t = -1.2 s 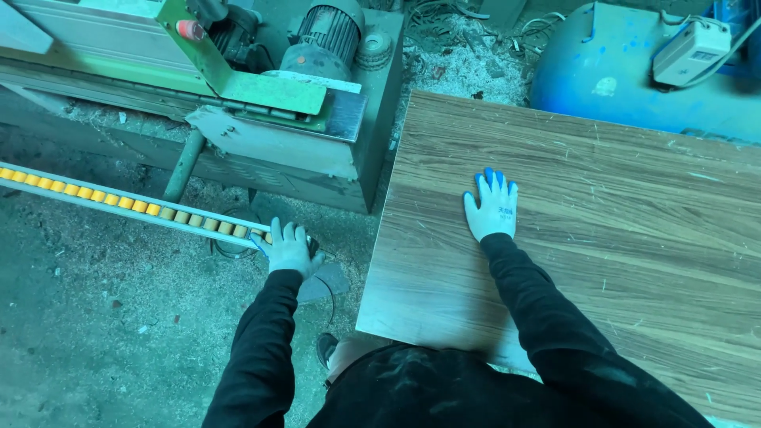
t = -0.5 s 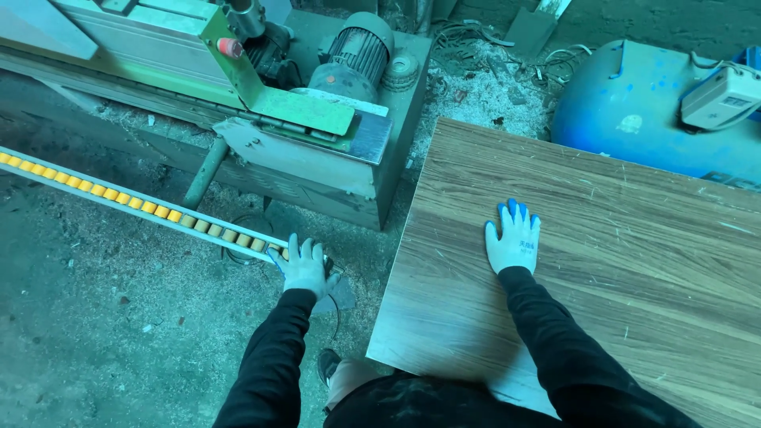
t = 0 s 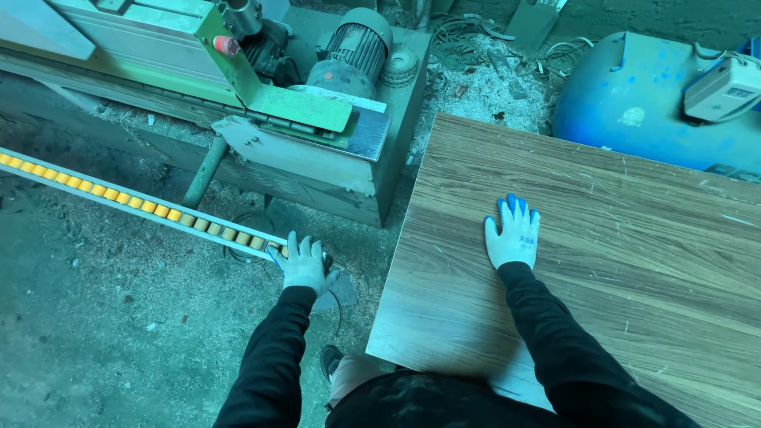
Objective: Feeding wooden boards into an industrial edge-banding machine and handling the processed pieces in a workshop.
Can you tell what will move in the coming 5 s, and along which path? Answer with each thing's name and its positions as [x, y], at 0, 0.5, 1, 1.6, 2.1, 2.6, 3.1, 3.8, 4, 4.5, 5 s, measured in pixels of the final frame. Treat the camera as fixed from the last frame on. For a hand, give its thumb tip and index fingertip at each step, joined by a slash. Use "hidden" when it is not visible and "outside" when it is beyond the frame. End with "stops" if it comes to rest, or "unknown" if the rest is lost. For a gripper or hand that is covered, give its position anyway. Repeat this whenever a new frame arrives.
long narrow dark grey board with white label: hidden hidden [346, 104] [346, 104] [378, 102] [397, 140] [52, 395] outside outside outside outside
left hand: [338, 274]/[319, 245] [334, 272]/[316, 243] [337, 273]/[317, 242] [337, 274]/[320, 243] [341, 271]/[326, 246] [346, 275]/[329, 242] [259, 362]/[253, 318] outside outside outside outside
right hand: [487, 217]/[499, 199] [487, 216]/[499, 197] [487, 215]/[499, 197] [487, 206]/[499, 187] [436, 150]/[449, 118] [522, 264]/[540, 229] [384, 416]/[405, 381] [61, 400]/[63, 362] outside outside outside

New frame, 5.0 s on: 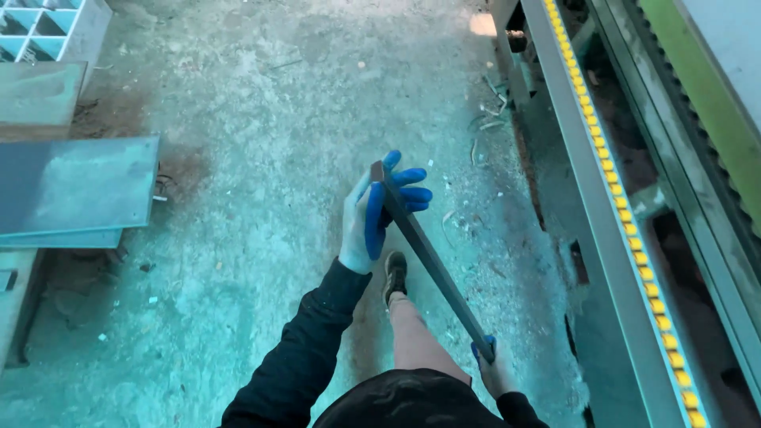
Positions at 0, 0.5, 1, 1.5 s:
long narrow dark grey board with white label: [435, 266] outside outside outside
left hand: [374, 182]/[395, 154] outside outside outside
right hand: [476, 345]/[479, 343] [438, 115]/[446, 100] [378, 36]/[390, 26] outside

